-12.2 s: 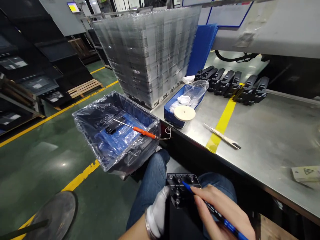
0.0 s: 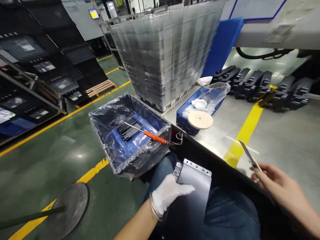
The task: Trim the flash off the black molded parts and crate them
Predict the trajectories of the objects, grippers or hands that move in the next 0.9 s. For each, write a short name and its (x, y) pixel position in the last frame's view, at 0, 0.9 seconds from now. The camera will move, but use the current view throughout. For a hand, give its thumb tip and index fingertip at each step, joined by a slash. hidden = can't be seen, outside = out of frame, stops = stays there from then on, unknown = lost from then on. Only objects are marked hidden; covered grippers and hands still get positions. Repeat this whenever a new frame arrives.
black molded plastic part: (191, 197) (175, 191)
metal trimming knife: (256, 169) (237, 208)
left hand: (195, 188)/(194, 182) (167, 166)/(180, 169)
right hand: (248, 166)/(247, 167) (234, 214)/(224, 204)

